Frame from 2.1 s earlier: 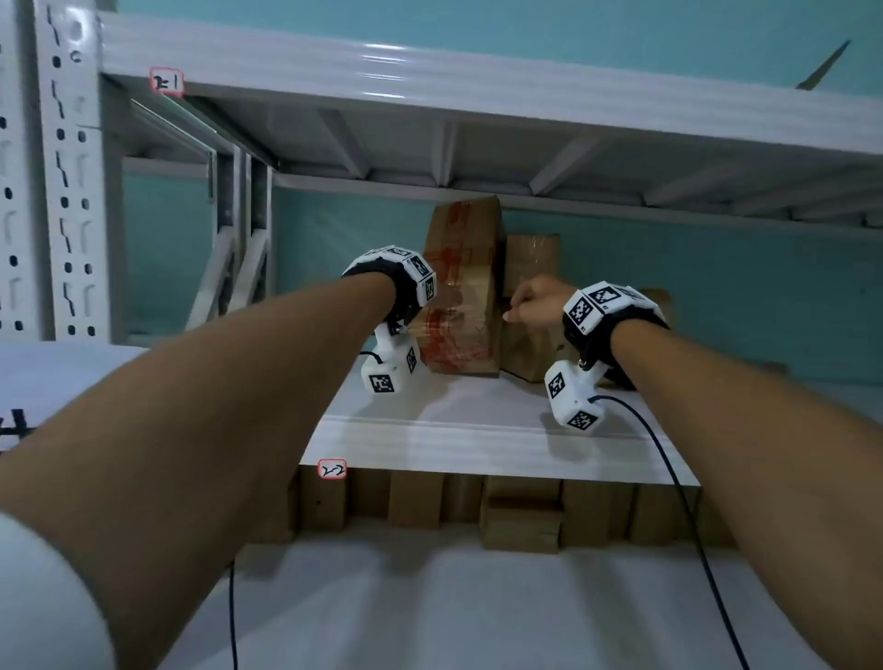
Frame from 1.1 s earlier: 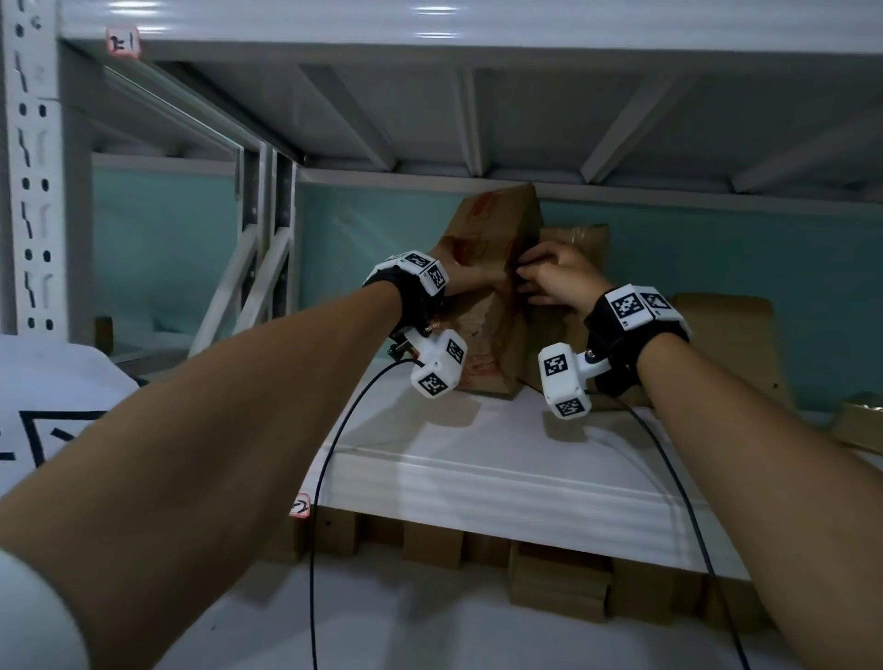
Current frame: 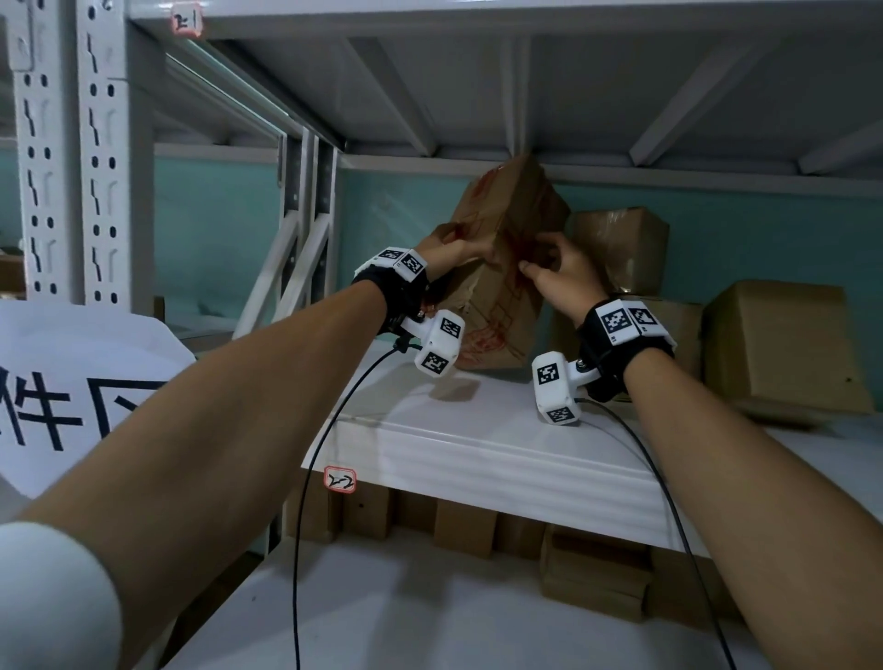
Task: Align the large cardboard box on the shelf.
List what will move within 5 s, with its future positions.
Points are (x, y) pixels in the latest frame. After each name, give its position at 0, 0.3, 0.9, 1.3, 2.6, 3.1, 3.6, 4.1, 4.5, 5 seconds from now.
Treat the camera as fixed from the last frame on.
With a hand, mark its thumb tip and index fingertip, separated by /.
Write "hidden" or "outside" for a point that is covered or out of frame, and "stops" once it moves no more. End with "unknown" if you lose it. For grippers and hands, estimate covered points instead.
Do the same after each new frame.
tall cardboard box with red tape and shipping label: (499, 263) (495, 263) (483, 250) (491, 246) (479, 264) (474, 265) (444, 268) (418, 265) (409, 266) (403, 266)
left hand: (496, 255)/(469, 230) (497, 259)/(477, 246) (464, 239)/(459, 254) (458, 252)/(466, 246) (475, 271)/(463, 268) (455, 276)/(451, 267) (424, 294)/(413, 267) (395, 291)/(399, 272) (385, 291)/(389, 275) (378, 290)/(378, 278)
right hand: (521, 262)/(533, 236) (517, 268)/(544, 243) (508, 239)/(525, 223) (513, 249)/(536, 210) (493, 274)/(501, 246) (505, 288)/(515, 264) (471, 302)/(480, 288) (448, 298)/(452, 295) (440, 299)/(441, 301) (430, 296)/(436, 300)

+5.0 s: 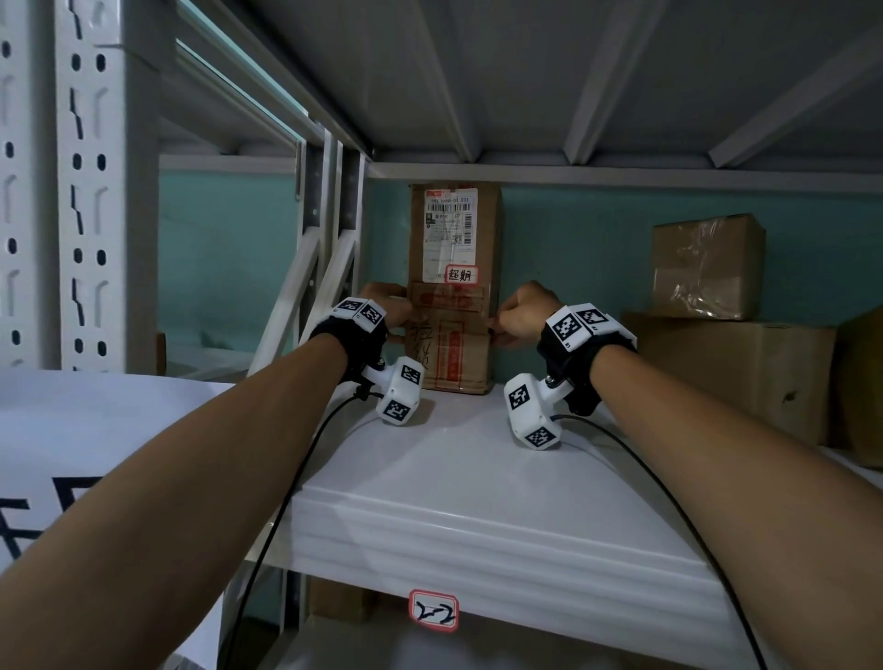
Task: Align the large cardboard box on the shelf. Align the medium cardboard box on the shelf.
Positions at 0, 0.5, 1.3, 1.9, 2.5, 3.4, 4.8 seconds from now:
small taped cardboard box with white label: (706, 268) (706, 268) (706, 268) (706, 268) (716, 268) (735, 271) (777, 279)
left hand: (425, 318)/(423, 303) (437, 280)/(394, 255) (625, 235)/(569, 212) (654, 246)/(618, 226) (677, 230)/(657, 239) (666, 247)/(659, 244) (707, 253)/(695, 242)
right hand: (486, 324)/(493, 329) (509, 293)/(518, 291) (685, 215)/(675, 199) (773, 220)/(783, 192) (778, 236)/(768, 239) (768, 244)/(755, 243) (779, 255)/(810, 241)

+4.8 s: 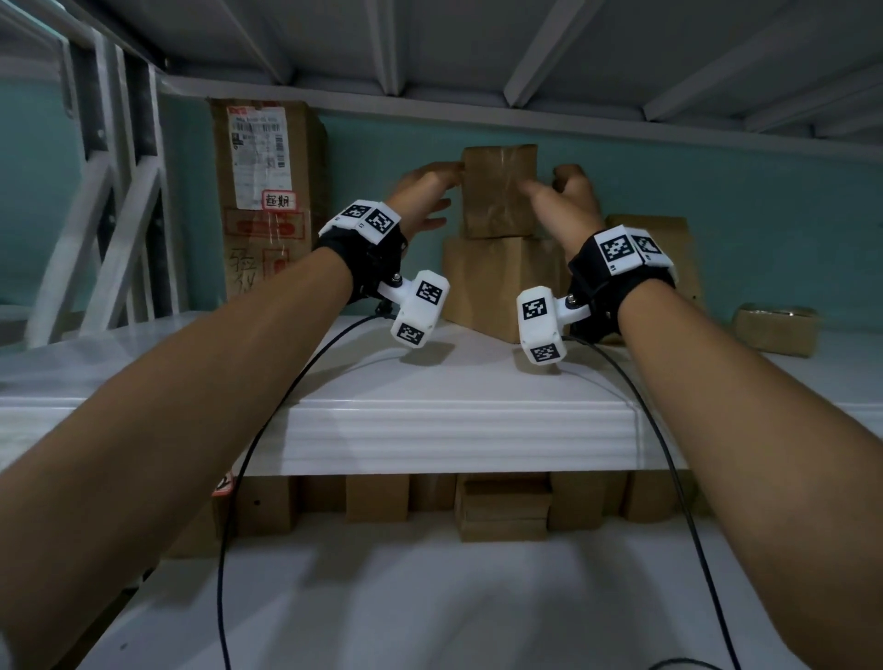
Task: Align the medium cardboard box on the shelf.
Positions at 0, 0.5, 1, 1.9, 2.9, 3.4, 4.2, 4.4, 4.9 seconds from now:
medium cardboard box with white label: (499, 286) (499, 286) (499, 286) (524, 289) (527, 246) (572, 176) (500, 144) (457, 140) (433, 161)
small taped cardboard box with white label: (499, 191) (510, 183) (510, 183) (511, 184) (413, 200) (534, 300) (517, 292) stops
left hand: (468, 174)/(468, 167) (532, 112)/(532, 97) (591, 172)/(593, 172) (510, 183)/(476, 132) (432, 199)/(393, 166) (546, 259)/(509, 251) (464, 196)/(452, 122) (423, 189)/(419, 124) (393, 181)/(392, 137)
right hand: (524, 178)/(553, 168) (634, 145)/(668, 129) (643, 224)/(700, 200) (500, 234)/(540, 200) (511, 218)/(549, 209) (566, 134)/(607, 121) (497, 38)/(540, 81) (472, 47)/(494, 99) (470, 137)/(474, 133)

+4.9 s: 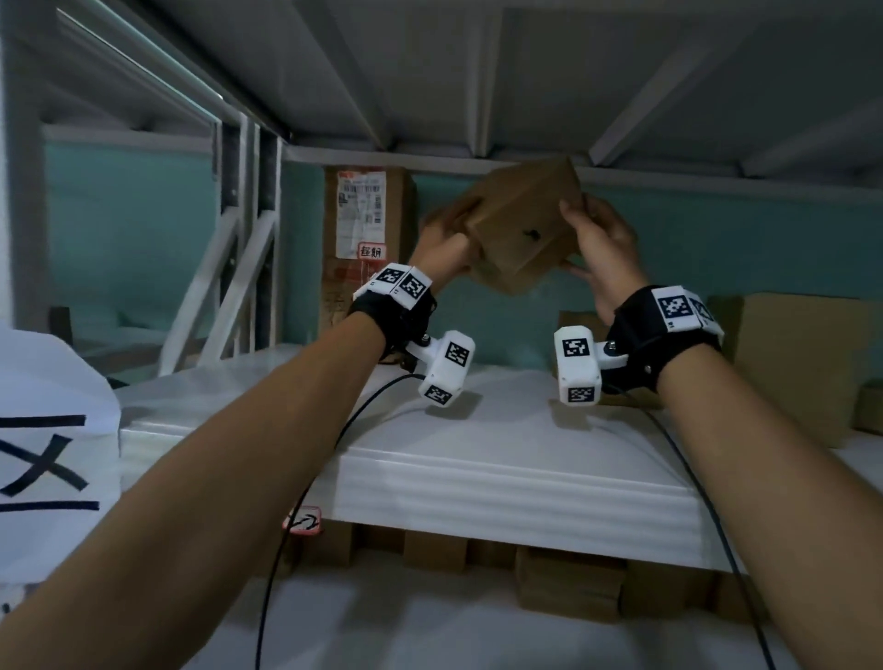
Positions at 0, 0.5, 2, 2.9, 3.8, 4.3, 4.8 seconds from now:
medium cardboard box with white label: (521, 227) (521, 233) (476, 329) (466, 333) (458, 341) stops
left hand: (481, 242)/(481, 201) (464, 243)/(466, 204) (441, 270)/(443, 266) (428, 269)/(417, 250) (436, 274)/(440, 275) (447, 288)/(450, 287) (446, 289)/(450, 290)
right hand: (559, 204)/(561, 198) (556, 220)/(556, 204) (514, 276)/(517, 267) (503, 298)/(512, 282) (489, 321)/(491, 316) (488, 322)/(490, 322) (483, 328)/(488, 323)

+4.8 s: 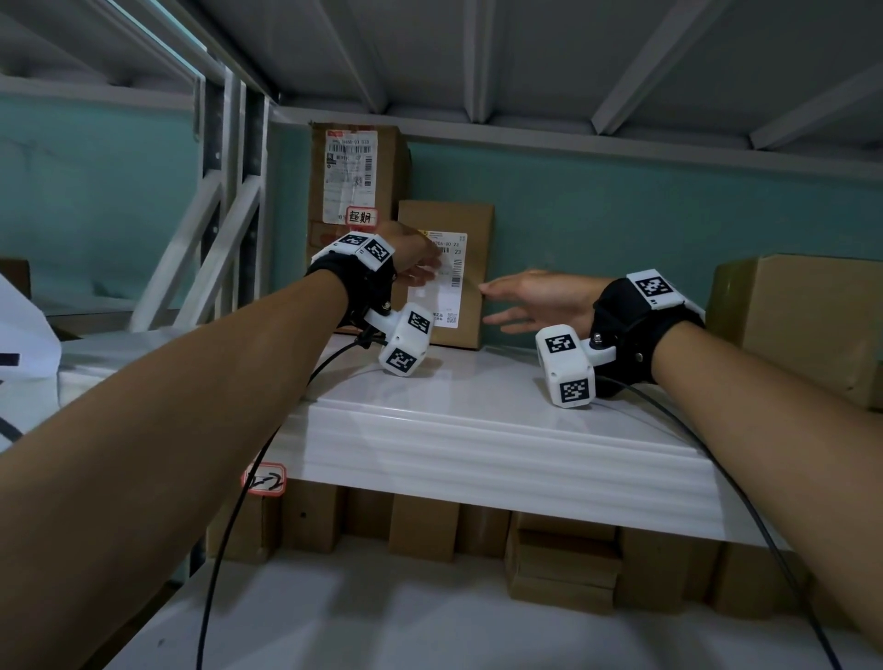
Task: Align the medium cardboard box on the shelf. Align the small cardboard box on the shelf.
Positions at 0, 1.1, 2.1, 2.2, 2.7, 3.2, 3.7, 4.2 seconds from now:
medium cardboard box with white label: (441, 275) (439, 273) (445, 234) stops
small taped cardboard box with white label: (598, 303) (598, 303) (598, 303) (598, 303) (598, 303) (598, 303) (598, 303) (565, 301)
left hand: (437, 252)/(442, 255) (348, 269)/(331, 244) (494, 171)/(455, 173) (512, 164)/(486, 184) (552, 217)/(539, 239) (561, 237)/(541, 259) (544, 256)/(519, 270) (590, 277)/(561, 286)
right hand: (477, 292)/(483, 291) (473, 294)/(475, 293) (539, 200)/(527, 195) (567, 184)/(555, 174) (637, 211)/(622, 212) (631, 230)/(625, 230) (643, 239)/(635, 240) (613, 248)/(619, 244)

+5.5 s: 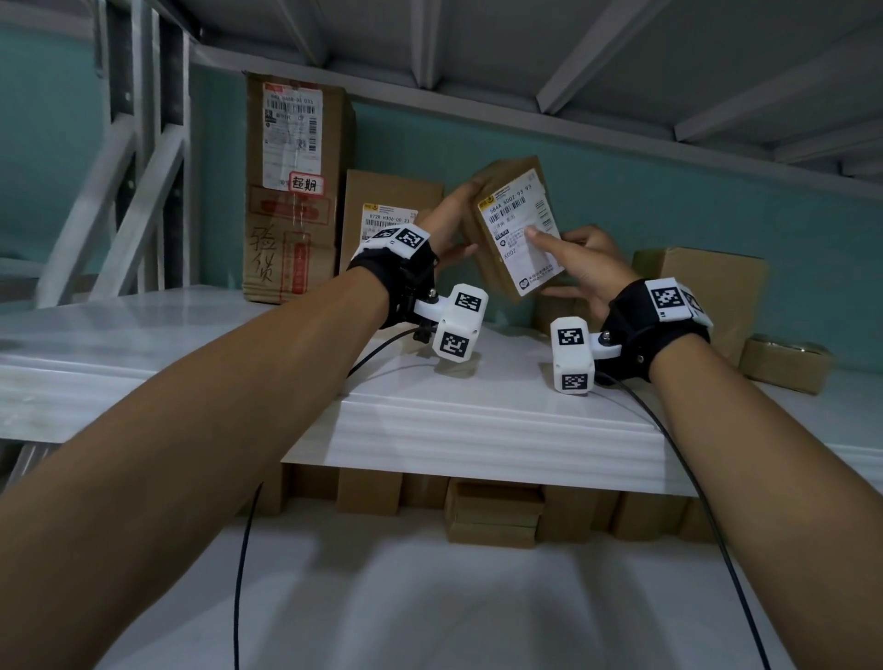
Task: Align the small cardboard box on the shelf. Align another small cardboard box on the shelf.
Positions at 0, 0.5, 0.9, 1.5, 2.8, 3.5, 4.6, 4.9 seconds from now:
small taped cardboard box with white label: (512, 228) (511, 242) (505, 269) (507, 277) (479, 276) (464, 274) (478, 291) (478, 291)
left hand: (487, 180)/(477, 213) (487, 237)/(480, 227) (474, 265)/(474, 255) (475, 254)/(481, 247) (459, 248)/(451, 230) (449, 238)/(447, 207) (520, 258)/(496, 246) (507, 236)/(496, 220)
right hand: (529, 226)/(546, 241) (526, 243)/(539, 262) (525, 275)/(539, 276) (518, 251)/(536, 210) (494, 263)/(496, 233) (486, 262)/(488, 237) (649, 241)/(675, 256) (662, 256)/(678, 264)

